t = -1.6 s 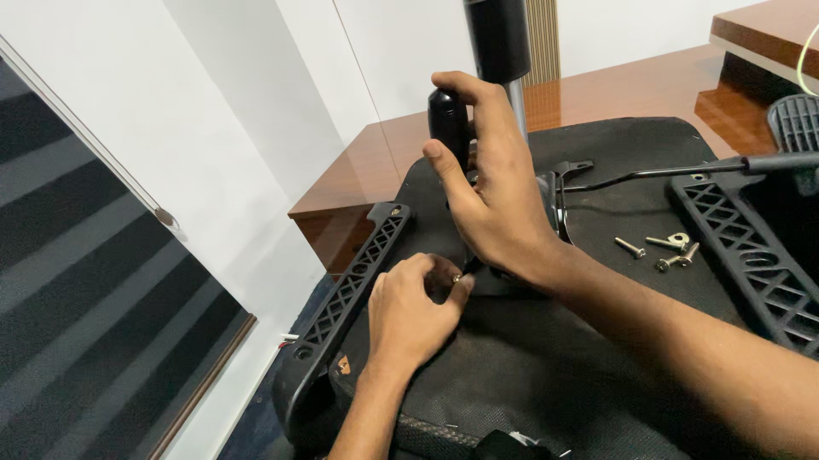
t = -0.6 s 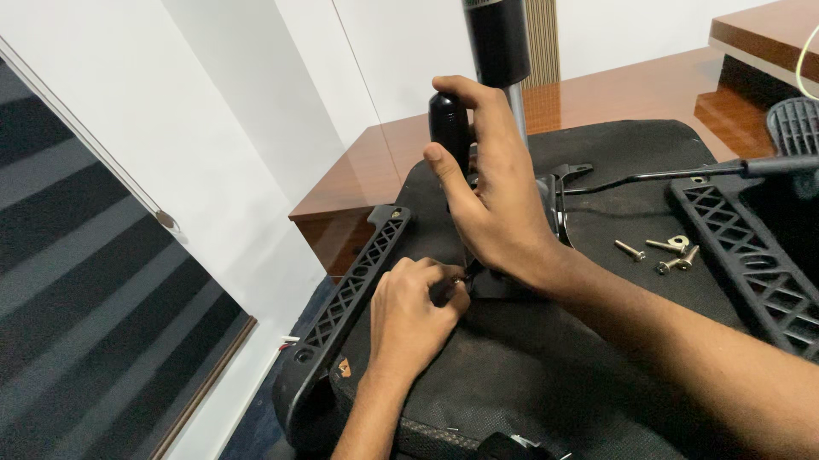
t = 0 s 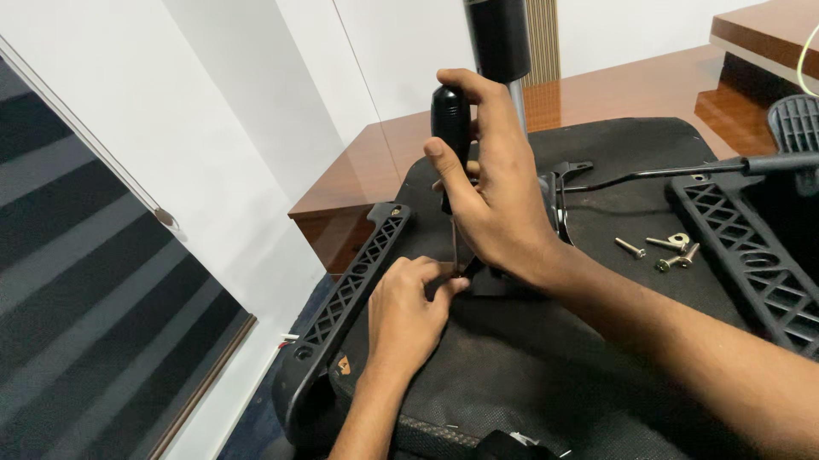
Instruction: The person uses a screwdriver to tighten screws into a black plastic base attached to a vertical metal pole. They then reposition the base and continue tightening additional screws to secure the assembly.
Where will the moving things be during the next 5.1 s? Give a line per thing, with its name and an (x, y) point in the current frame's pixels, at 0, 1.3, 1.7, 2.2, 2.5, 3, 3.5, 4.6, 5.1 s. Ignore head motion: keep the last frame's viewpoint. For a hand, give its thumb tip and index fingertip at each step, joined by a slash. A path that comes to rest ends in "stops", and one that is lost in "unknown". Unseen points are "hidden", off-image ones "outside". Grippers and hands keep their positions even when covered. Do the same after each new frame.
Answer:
left hand: (464, 281)/(451, 274) (453, 283)/(432, 256) (454, 282)/(425, 262) (468, 275)/(458, 271) (471, 283)/(449, 285) (460, 286)/(454, 275) stops

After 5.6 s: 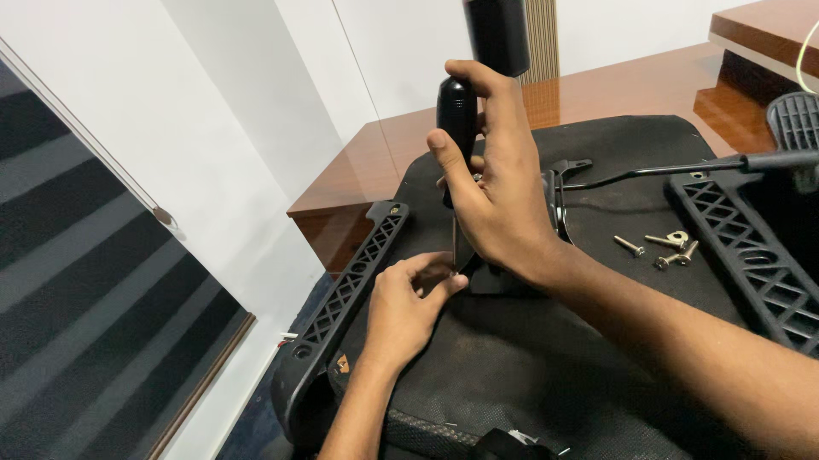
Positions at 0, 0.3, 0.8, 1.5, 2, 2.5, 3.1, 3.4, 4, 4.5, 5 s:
left hand: (465, 278)/(452, 260) (453, 283)/(458, 274) (461, 280)/(453, 262) (456, 281)/(460, 272) (455, 282)/(456, 265) (455, 282)/(455, 274) (455, 285)/(455, 269) (460, 279)/(459, 269) (452, 281)/(459, 272) (461, 277)/(455, 270) (456, 278)/(470, 264)

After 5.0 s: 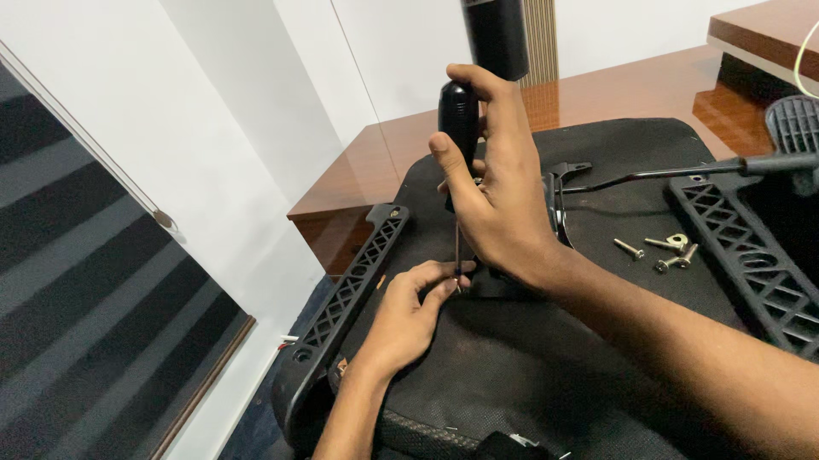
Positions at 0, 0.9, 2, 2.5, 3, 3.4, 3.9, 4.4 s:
left hand: (456, 281)/(470, 267) (466, 279)/(455, 274) (453, 281)/(463, 273) (458, 282)/(455, 264) (450, 275)/(453, 272) (452, 284)/(457, 275) (451, 282)/(456, 264) (458, 283)/(451, 278)

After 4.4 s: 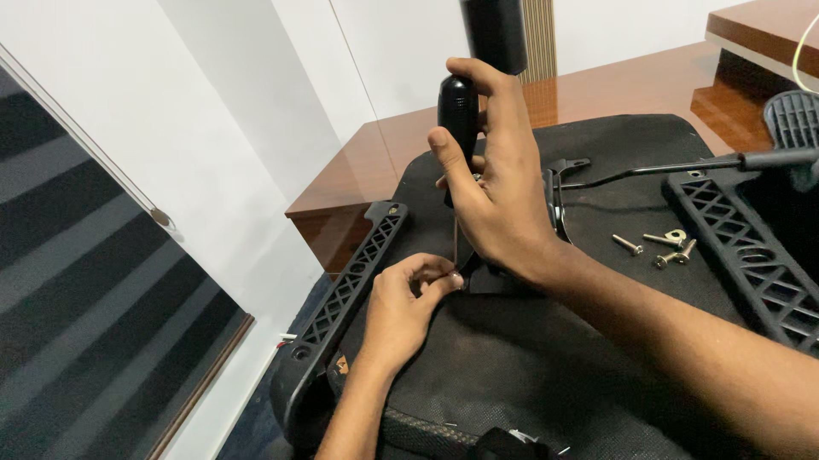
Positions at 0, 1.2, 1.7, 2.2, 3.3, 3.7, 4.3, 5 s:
black-handled screwdriver: (459, 126) (460, 126) (460, 127) (462, 124) (471, 130) (455, 129) (471, 121) (463, 294)
silver screw: hidden hidden (454, 278) (450, 275) (424, 257) (420, 258) (390, 241) (381, 196)
left hand: (457, 280)/(449, 275) (459, 279)/(455, 261) (458, 286)/(460, 271) (459, 283)/(448, 277) (428, 262)/(431, 257) (427, 262)/(426, 258) (382, 241)/(395, 232) (378, 200)/(386, 193)
right hand: (430, 133)/(455, 65) (431, 133)/(455, 66) (431, 133)/(456, 65) (433, 131)/(462, 65) (444, 128)/(490, 50) (448, 155)/(477, 59) (443, 126)/(535, 34) (393, 206)/(388, 214)

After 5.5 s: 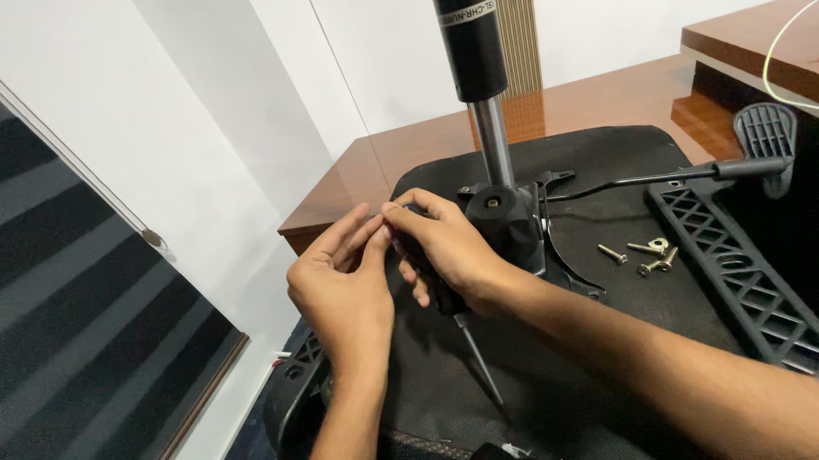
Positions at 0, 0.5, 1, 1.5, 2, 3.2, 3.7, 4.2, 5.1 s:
black-handled screwdriver: (449, 302) (449, 296) (443, 267) (419, 270) (388, 170) (437, 216) (405, 152) (427, 143) (431, 139)
silver screw: (368, 207) (370, 205) (412, 145) (618, 249) (628, 246) hidden hidden hidden hidden
left hand: (381, 231)/(364, 207) (399, 229)/(393, 218) (424, 243)/(456, 260) (414, 250)/(413, 230) (407, 178)/(379, 153) (446, 220)/(439, 196) (418, 152)/(368, 89) (432, 133)/(399, 102) (430, 132)/(410, 98)
right hand: (388, 207)/(385, 224) (386, 193)/(385, 204) (432, 151)/(425, 131) (616, 241)/(614, 227) (511, 73)/(512, 102) (546, 120)/(519, 161) (563, 121)/(533, 161) (571, 119)/(533, 165) (573, 116)/(531, 167)

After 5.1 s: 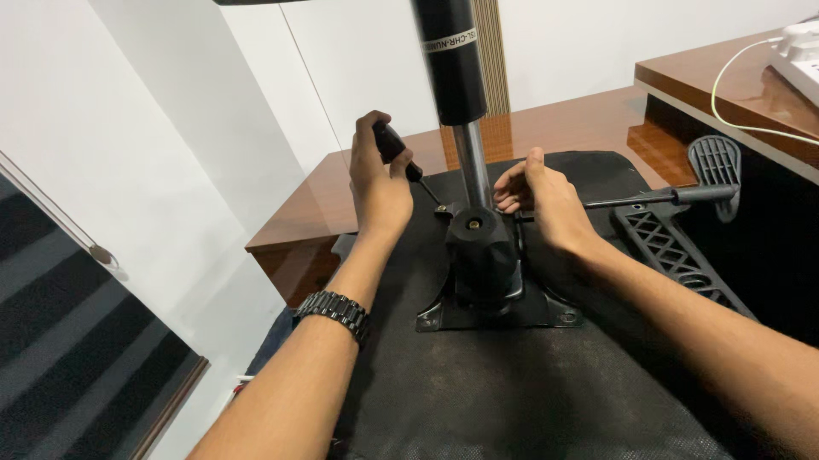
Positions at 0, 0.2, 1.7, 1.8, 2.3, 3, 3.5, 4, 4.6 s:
black-handled screwdriver: (406, 164) (412, 166) (423, 158) (429, 163) (414, 169) (413, 168) (416, 169) (428, 145) (420, 138)
left hand: (405, 157)/(386, 123) (416, 159)/(395, 125) (437, 161)/(418, 134) (438, 168)/(427, 133) (413, 167)/(401, 123) (414, 167)/(395, 118) (404, 138)/(384, 109) (445, 140)/(430, 120) (438, 132)/(411, 118)
right hand: (539, 147)/(502, 193) (538, 147)/(502, 192) (542, 146)/(501, 187) (544, 146)/(502, 181) (541, 146)/(502, 183) (541, 147)/(500, 185) (526, 125)/(492, 164) (454, 128)/(449, 134) (509, 66)/(434, 117)

